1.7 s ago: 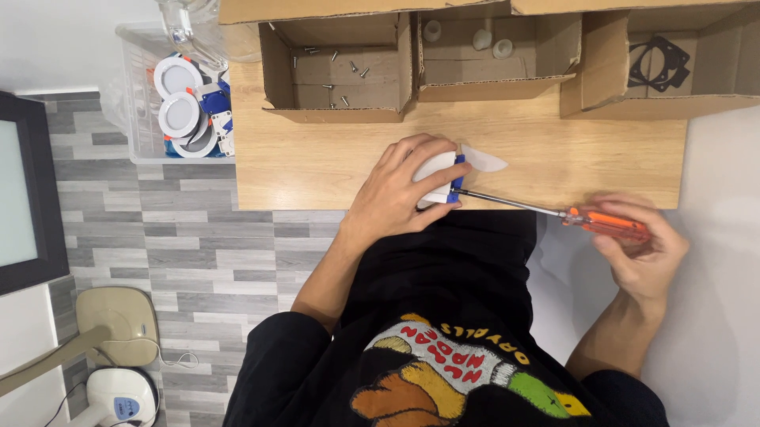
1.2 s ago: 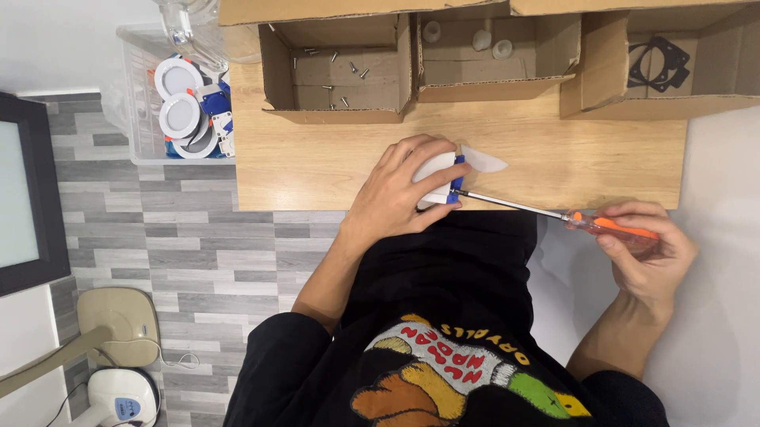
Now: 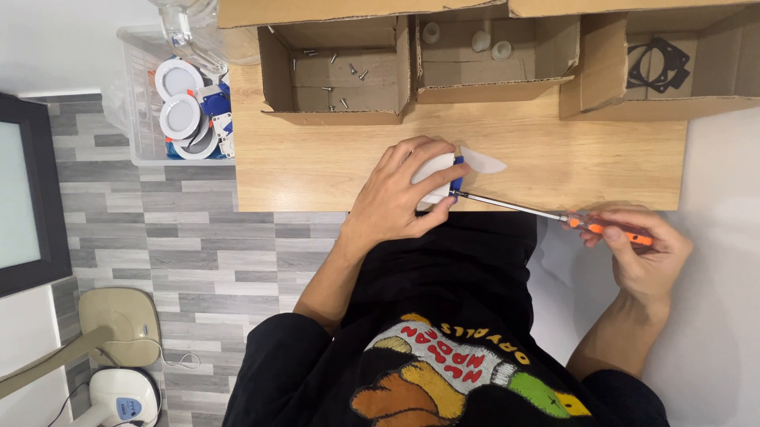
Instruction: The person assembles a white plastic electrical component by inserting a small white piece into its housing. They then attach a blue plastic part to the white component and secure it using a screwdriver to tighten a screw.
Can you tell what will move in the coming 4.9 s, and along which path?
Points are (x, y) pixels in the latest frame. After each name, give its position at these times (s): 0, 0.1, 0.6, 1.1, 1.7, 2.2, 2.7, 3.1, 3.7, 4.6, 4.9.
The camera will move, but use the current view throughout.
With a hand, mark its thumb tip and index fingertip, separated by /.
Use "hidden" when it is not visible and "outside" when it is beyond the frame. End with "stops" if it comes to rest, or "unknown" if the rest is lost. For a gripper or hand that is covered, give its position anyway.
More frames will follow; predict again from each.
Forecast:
orange-handled screwdriver: (563, 218) (562, 218) (560, 217) (564, 215) (564, 213) (565, 214) (572, 214) (601, 211) (610, 198) (580, 214) (576, 212)
small silver screw: (452, 193) (452, 193) (451, 193) (453, 191) (453, 190) (454, 190) (459, 190) (405, 135) (376, 121) (332, 97) (332, 97)
left hand: (452, 195)/(466, 169) (450, 192)/(465, 168) (447, 194)/(462, 171) (448, 192)/(464, 170) (448, 193)/(464, 171) (450, 193)/(464, 171) (458, 190)/(461, 190) (404, 145)/(400, 136) (447, 194)/(428, 161) (460, 194)/(450, 179) (455, 192)/(459, 180)
right hand: (607, 228)/(606, 218) (600, 231)/(610, 219) (613, 216)/(605, 209) (608, 234)/(618, 222) (612, 227)/(614, 218) (601, 232)/(612, 237) (607, 235)/(621, 241) (635, 232)/(649, 236) (674, 217)/(673, 208) (649, 221)/(656, 216) (645, 223)/(650, 214)

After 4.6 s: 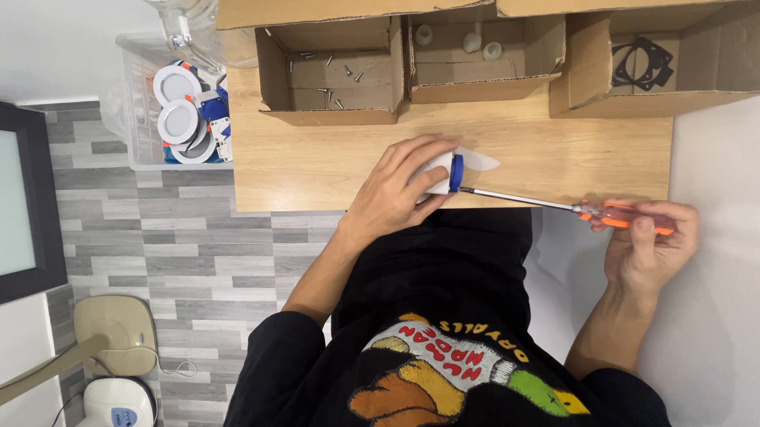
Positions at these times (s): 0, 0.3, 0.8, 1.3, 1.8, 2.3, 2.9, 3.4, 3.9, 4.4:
orange-handled screwdriver: (574, 209) (570, 207) (564, 210) (557, 210) stops
left hand: (456, 189)/(445, 174) (450, 187)/(454, 175) (448, 185)/(459, 174) (446, 184)/(462, 174) stops
right hand: (641, 214)/(647, 209) (636, 216)/(641, 208) (636, 212)/(620, 210) (602, 221)/(607, 210) (608, 228)/(607, 205) (601, 224)/(615, 206) (599, 213)/(601, 204) (614, 204)/(596, 196) (596, 222)/(625, 198) (598, 219)/(601, 208)

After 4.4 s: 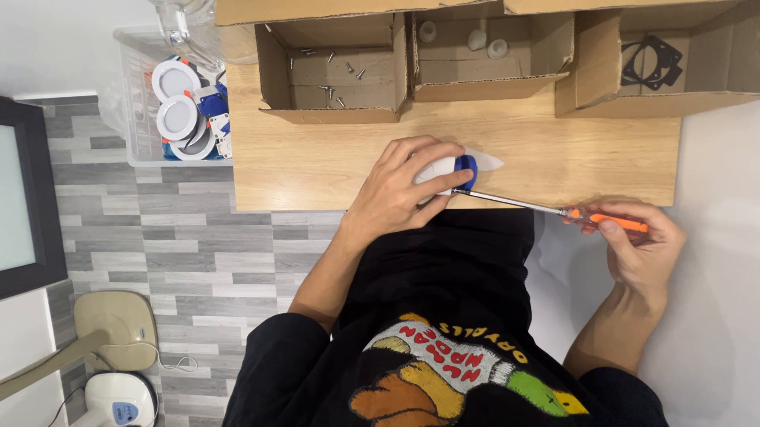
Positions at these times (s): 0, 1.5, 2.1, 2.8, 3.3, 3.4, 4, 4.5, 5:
orange-handled screwdriver: (562, 212) (562, 211) (566, 209) (567, 210) (577, 212) (579, 212) (585, 204) (591, 214) (581, 207)
left hand: (448, 184)/(469, 174) (449, 190)/(468, 174) (452, 187)/(469, 174) (456, 187)/(468, 177) (463, 187)/(462, 187) (463, 187)/(461, 187) (370, 102)/(352, 110) (469, 201)/(450, 161) (470, 206)/(456, 172)
right hand: (602, 221)/(606, 210) (599, 229)/(620, 217) (613, 225)/(623, 216) (611, 223)/(619, 221) (616, 232)/(629, 237) (618, 233)/(632, 235) (620, 235)/(638, 224) (664, 218)/(658, 211) (654, 213)/(654, 209)

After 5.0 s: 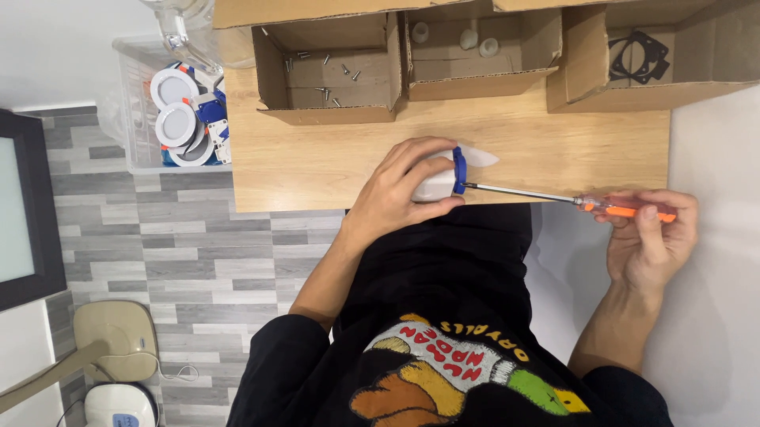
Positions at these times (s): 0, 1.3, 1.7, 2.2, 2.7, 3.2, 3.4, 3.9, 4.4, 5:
orange-handled screwdriver: (576, 200) (563, 205) (556, 206) (558, 206) (556, 210) (555, 210) (556, 210) (555, 211) (558, 204) (561, 203)
left hand: (466, 200)/(451, 167) (457, 193)/(463, 175) (454, 190)/(462, 175) (455, 192)/(464, 174) (461, 192)/(464, 174) (460, 192)/(466, 173) (460, 191)/(465, 173) (460, 190)/(462, 176) (459, 188)/(462, 177) (453, 190)/(459, 180)
right hand: (648, 203)/(648, 200) (629, 201)/(617, 205) (603, 206)/(607, 205) (600, 225)/(612, 224) (599, 216)/(605, 207) (609, 199)/(593, 195) (597, 216)/(605, 202) (615, 198)/(593, 205) (590, 224)/(612, 192) (594, 221)/(618, 200)

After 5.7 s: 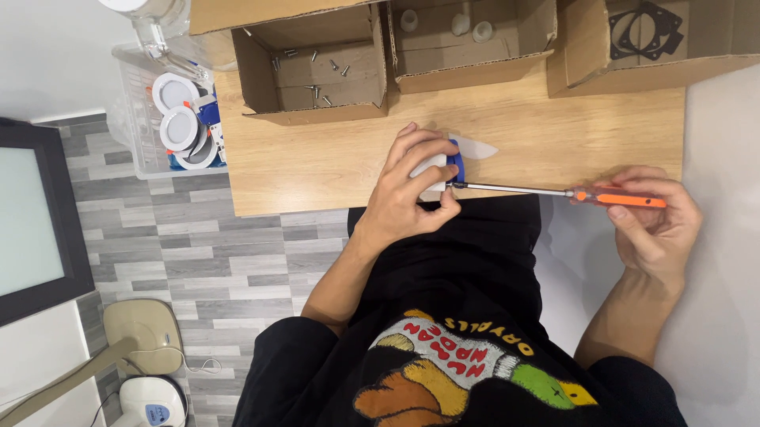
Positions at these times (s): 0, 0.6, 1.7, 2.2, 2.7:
orange-handled screwdriver: (568, 193) (578, 196) (592, 169) (569, 159) (546, 140)
white plastic housing with blue cap: (436, 168) (438, 173) (440, 196) (448, 177) (441, 185)
small silver screw: (451, 184) (458, 178) (355, 119) hidden hidden
left hand: (449, 185)/(452, 178) (450, 180)/(452, 184) (362, 114)/(339, 127) (467, 203)/(468, 147) (463, 208)/(457, 151)
right hand: (612, 209)/(628, 192) (641, 204)/(646, 195) (644, 184)/(656, 185) (606, 172)/(622, 162) (571, 156)/(580, 141)

